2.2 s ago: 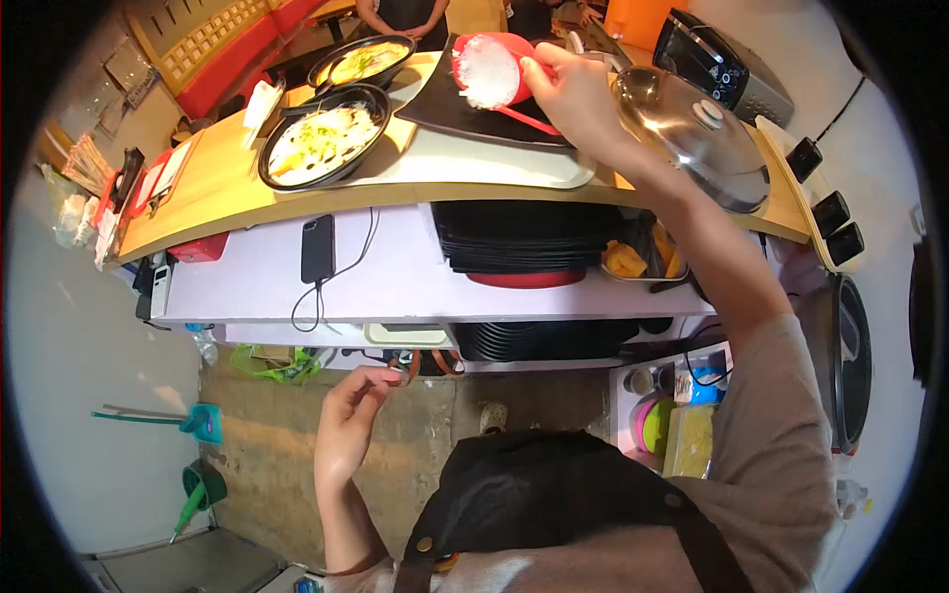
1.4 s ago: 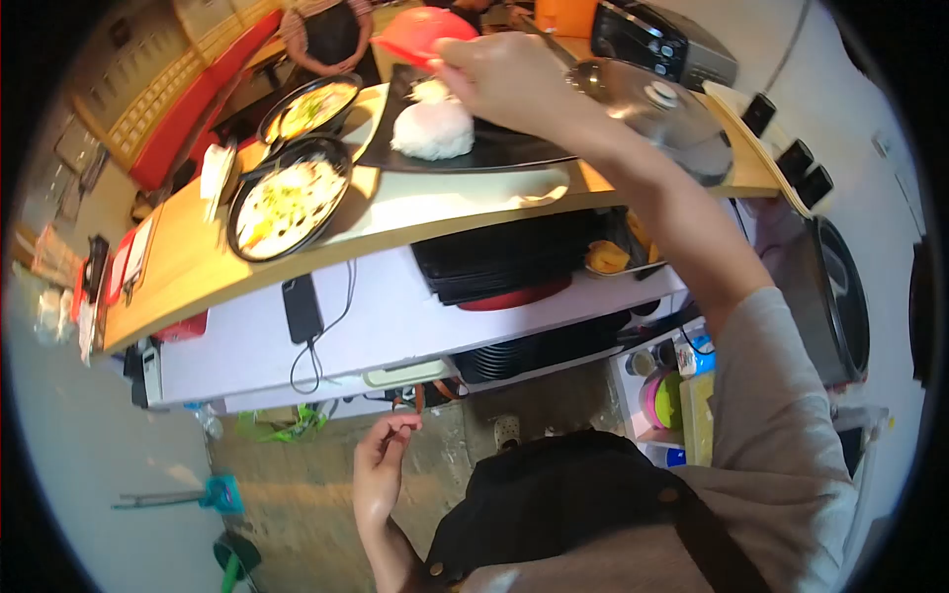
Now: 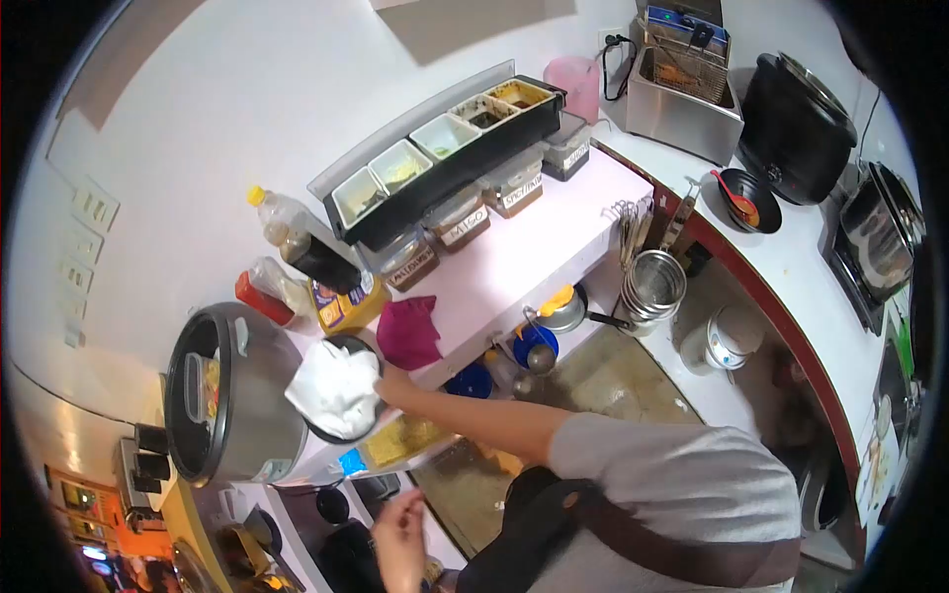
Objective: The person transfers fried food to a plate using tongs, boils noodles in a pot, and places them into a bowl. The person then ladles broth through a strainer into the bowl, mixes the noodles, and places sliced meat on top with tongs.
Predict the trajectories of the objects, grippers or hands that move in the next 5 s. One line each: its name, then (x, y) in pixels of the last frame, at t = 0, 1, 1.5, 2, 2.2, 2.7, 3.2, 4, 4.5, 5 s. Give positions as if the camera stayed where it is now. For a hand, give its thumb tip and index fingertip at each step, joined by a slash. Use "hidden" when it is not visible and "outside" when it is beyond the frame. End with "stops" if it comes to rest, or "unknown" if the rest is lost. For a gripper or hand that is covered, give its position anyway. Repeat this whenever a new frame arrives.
black pan lined with paper towels: (338, 388) (722, 181) (771, 175) (777, 169) (773, 169) (770, 160) (772, 168) (766, 165) (766, 160) (756, 120)
metal tongs: hidden (338, 129) hidden hidden hidden (663, 20) (671, 32) (682, 48) (679, 52) (725, 18)
breaded fried cutlet: hidden hidden hidden (682, 64) (682, 57) (708, 66) (708, 66) (703, 63) (700, 65) (751, 41)
left hand: (419, 509)/(423, 504) (322, 140)/(320, 140) (666, 25)/(658, 22) (667, 48)/(666, 51) (655, 34)/(647, 35) (655, 27)/(644, 20) (679, 32)/(668, 29) (684, 47)/(679, 43) (682, 44)/(678, 42) (720, 3)/outside
right hand: (375, 383)/(372, 366) (759, 210)/(752, 207) (801, 205)/(794, 202) (805, 192)/(798, 194) (802, 192)/(796, 193) (801, 185)/(792, 180) (801, 190)/(794, 187) (795, 185)/(789, 186) (794, 179)/(789, 182) (783, 142)/(774, 141)

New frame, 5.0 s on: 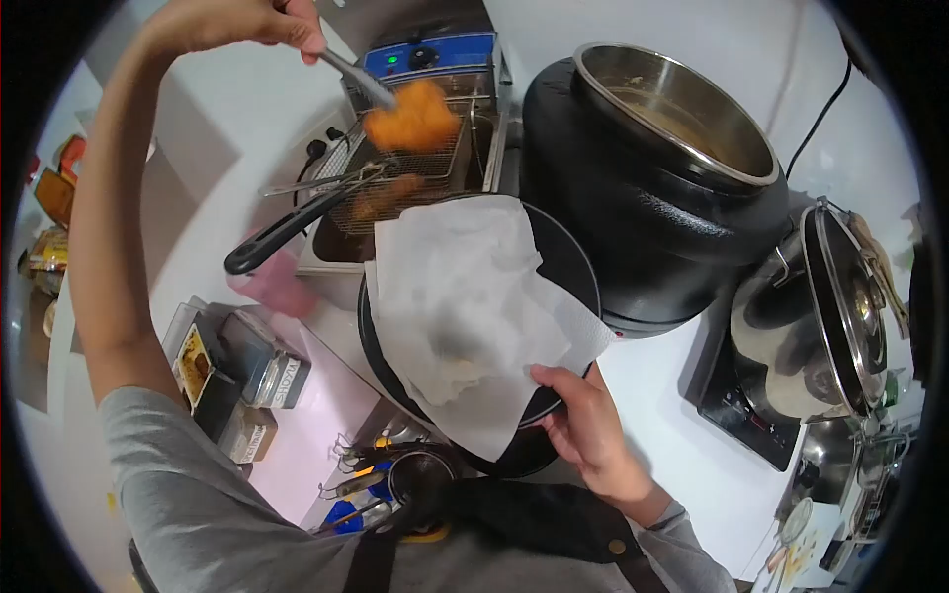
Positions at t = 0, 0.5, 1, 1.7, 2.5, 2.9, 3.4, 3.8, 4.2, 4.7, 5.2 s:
black pan lined with paper towels: (479, 317) (492, 347) (495, 337) (490, 339) (486, 330) (474, 320) (491, 335) (493, 333) (490, 333) (498, 337) (433, 401)
metal tongs: (356, 77) (360, 112) (391, 142) (391, 133) (396, 134) (376, 125) (357, 146) (394, 129) (406, 149) (351, 333) (328, 580)
breaded fried cutlet: (412, 119) (488, 322) (491, 316) (486, 318) (482, 313) (472, 297) (475, 311) (479, 310) (474, 312) (485, 316) (411, 383)
breaded fried cutlet: (403, 187) (403, 187) (414, 163) (423, 142) (416, 147) (453, 173) (517, 326) (517, 331) (513, 334) (521, 336) (471, 363)
breaded fried cutlet: (369, 206) (369, 206) (369, 206) (369, 206) (369, 206) (369, 206) (369, 206) (369, 206) (369, 206) (437, 147) (378, 400)
left hand: (315, 55)/(305, 58) (344, 92)/(350, 87) (380, 134)/(378, 131) (392, 122)/(384, 114) (393, 121)/(395, 112) (326, 98)/(318, 84) (350, 135)/(339, 129) (379, 115)/(378, 111) (398, 152)/(401, 138) (413, 138)/(420, 127) (53, 405)/(43, 364)
right hand: (540, 370)/(542, 329) (548, 403)/(559, 351) (548, 393)/(557, 345) (542, 397)/(549, 349) (539, 386)/(550, 339) (526, 384)/(536, 333) (542, 406)/(556, 346) (545, 402)/(556, 343) (542, 402)/(548, 343) (550, 399)/(563, 342) (506, 456)/(503, 400)

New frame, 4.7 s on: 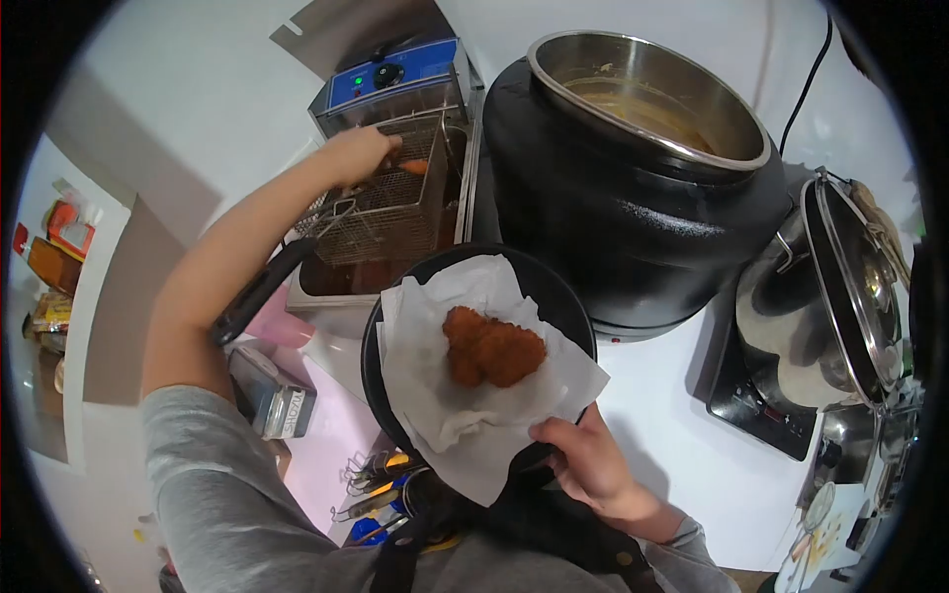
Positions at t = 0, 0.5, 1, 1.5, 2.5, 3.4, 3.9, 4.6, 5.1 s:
black pan lined with paper towels: (479, 365) (365, 504) outside hidden hidden hidden hidden hidden hidden
metal tongs: (335, 372) outside outside hidden hidden hidden hidden hidden hidden
breaded fried cutlet: (464, 344) (406, 404) outside outside outside hidden hidden hidden hidden
breaded fried cutlet: (512, 354) (457, 393) outside outside hidden hidden hidden hidden hidden
breaded fried cutlet: (412, 166) (369, 459) outside hidden hidden hidden hidden hidden hidden
left hand: (383, 162)/(389, 149) (72, 469)/(58, 436) outside unknown
right hand: (534, 427)/(549, 362) (494, 485)/(490, 427) outside outside unknown

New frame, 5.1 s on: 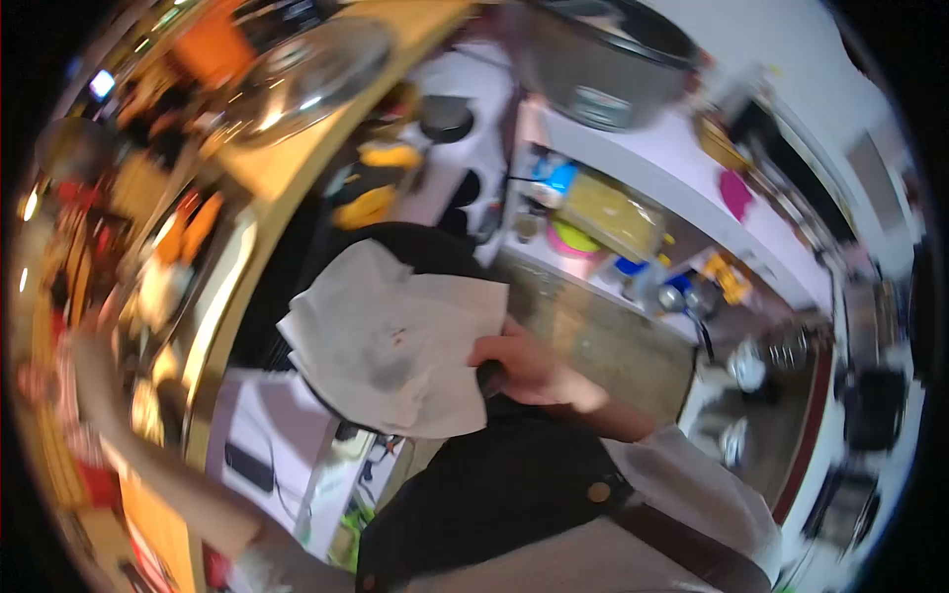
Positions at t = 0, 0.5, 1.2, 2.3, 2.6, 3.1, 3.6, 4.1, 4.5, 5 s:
black pan lined with paper towels: (394, 329) (661, 157) (695, 149) (660, 96) stops
metal tongs: (471, 257) (661, 162) hidden hidden hidden hidden hidden hidden hidden hidden
metal cutlery tray with yellow lining: (374, 185) (374, 185) (371, 165) (384, 175) (398, 186) stops
grey-blue cloth: hidden hidden (342, 157) (360, 193) (365, 202) (360, 168) (344, 196) (357, 185) (360, 173) (372, 163)
metal spoon: hidden hidden hidden hidden hidden (380, 141) (384, 158) (380, 149) (397, 147) (423, 143)
metal fork: hidden hidden hidden hidden hidden hidden (381, 146) (378, 167) (389, 160) (405, 150)
left hand: (106, 299)/(102, 295) (661, 188)/(658, 147) (395, 186)/(387, 197) (323, 166)/(314, 173) (391, 203)/(387, 211) (342, 160)/(340, 158) (378, 196)/(366, 194) (345, 180)/(341, 186) (376, 155)/(370, 157) (397, 141)/(392, 140)
right hand: (467, 355)/(451, 308) (687, 206)/(679, 206) (716, 171)/(704, 173) (386, 167)/(385, 168) (373, 162)/(381, 162) (403, 161)/(404, 162) (396, 179)/(403, 179) (391, 179)/(401, 171) (386, 156)/(390, 162) (424, 158)/(436, 162)

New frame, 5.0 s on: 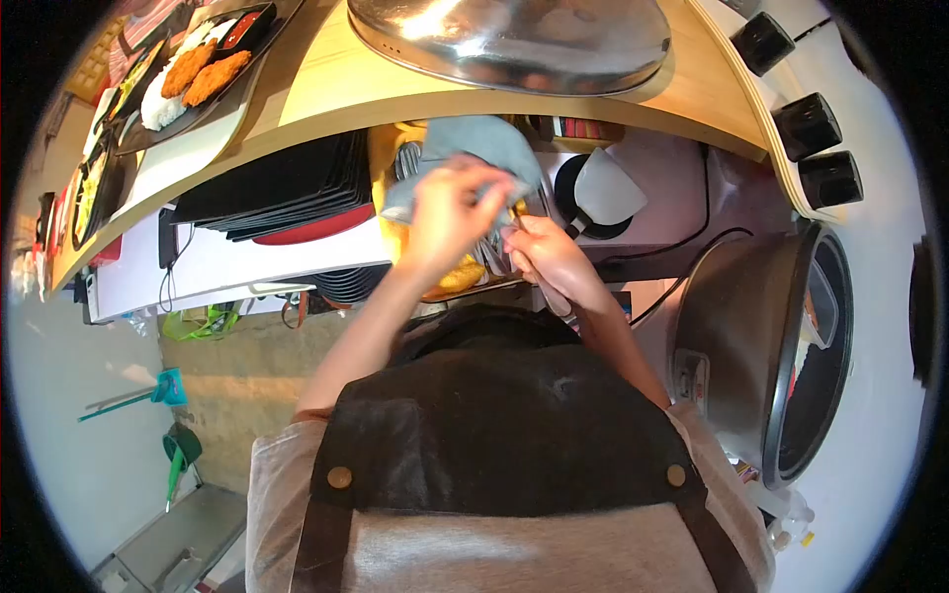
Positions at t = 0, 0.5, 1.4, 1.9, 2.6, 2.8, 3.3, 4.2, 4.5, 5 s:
metal cutlery tray with yellow lining: (460, 216) (460, 216) (460, 216) (460, 216) (460, 216) (460, 216) (460, 216) (475, 214) (465, 190) (541, 202)
grey-blue cloth: (472, 160) (437, 180) (437, 180) (437, 180) (437, 180) (437, 180) (437, 180) (437, 180) (437, 180) hidden
metal spoon: (515, 225) (512, 212) (485, 221) (438, 187) (198, 7) (210, 11) outside hidden hidden hidden
metal fork: (504, 197) (523, 217) (517, 229) (475, 226) (209, 1) (220, 6) outside hidden hidden hidden
large domed steel lid: (509, 39) (509, 39) (509, 39) (509, 39) (509, 39) (509, 39) outside (827, 410) (812, 410) (826, 367)
left hand: (500, 187)/(499, 179) (491, 238)/(503, 225) (484, 223)/(501, 232) (454, 205)/(466, 208) (273, 236)/(287, 185) (259, 232)/(267, 181) (318, 236)/(331, 219) (496, 339)/(512, 312) (485, 303)/(504, 279) (590, 359)/(598, 310)
right hand: (505, 230)/(508, 248) (531, 234)/(533, 233) (505, 252)/(481, 264) (489, 268)/(496, 253) outside (270, 9)/(277, 7) outside (879, 388)/(881, 379) (854, 381)/(861, 363) (853, 325)/(862, 308)

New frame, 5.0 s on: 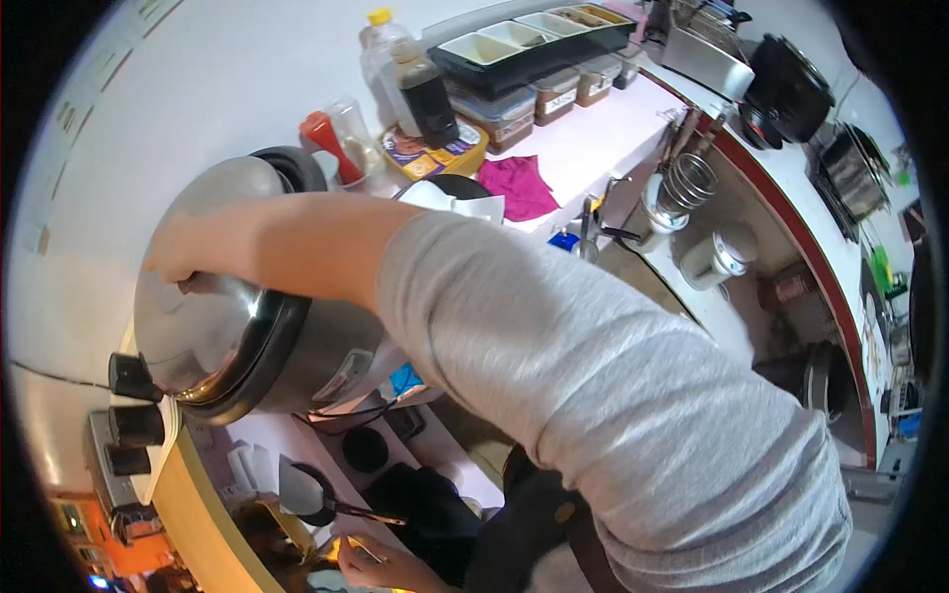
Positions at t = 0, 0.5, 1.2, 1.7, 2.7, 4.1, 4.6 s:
large domed steel lid: (208, 282) (310, 197) hidden hidden hidden hidden hidden
black bowl with red spoon: (759, 127) (759, 127) (774, 131) (817, 191) (835, 221) stops
steel stockpot lid: hidden (870, 166) (870, 166) (870, 166) (870, 166) (899, 276) (866, 280)
small lid topped with brown pot holder: hidden hidden (881, 157) (881, 157) (883, 159) (857, 106) (857, 106)
left hand: (366, 538)/(342, 536) (451, 398)/(426, 402) (782, 147)/(786, 141) (825, 212)/(824, 213) (883, 163)/(881, 159) (887, 174)/(885, 165) (883, 167)/(877, 156)
right hand: (167, 281)/(155, 275) (326, 254)/(288, 224) (842, 325)/(836, 323) unknown

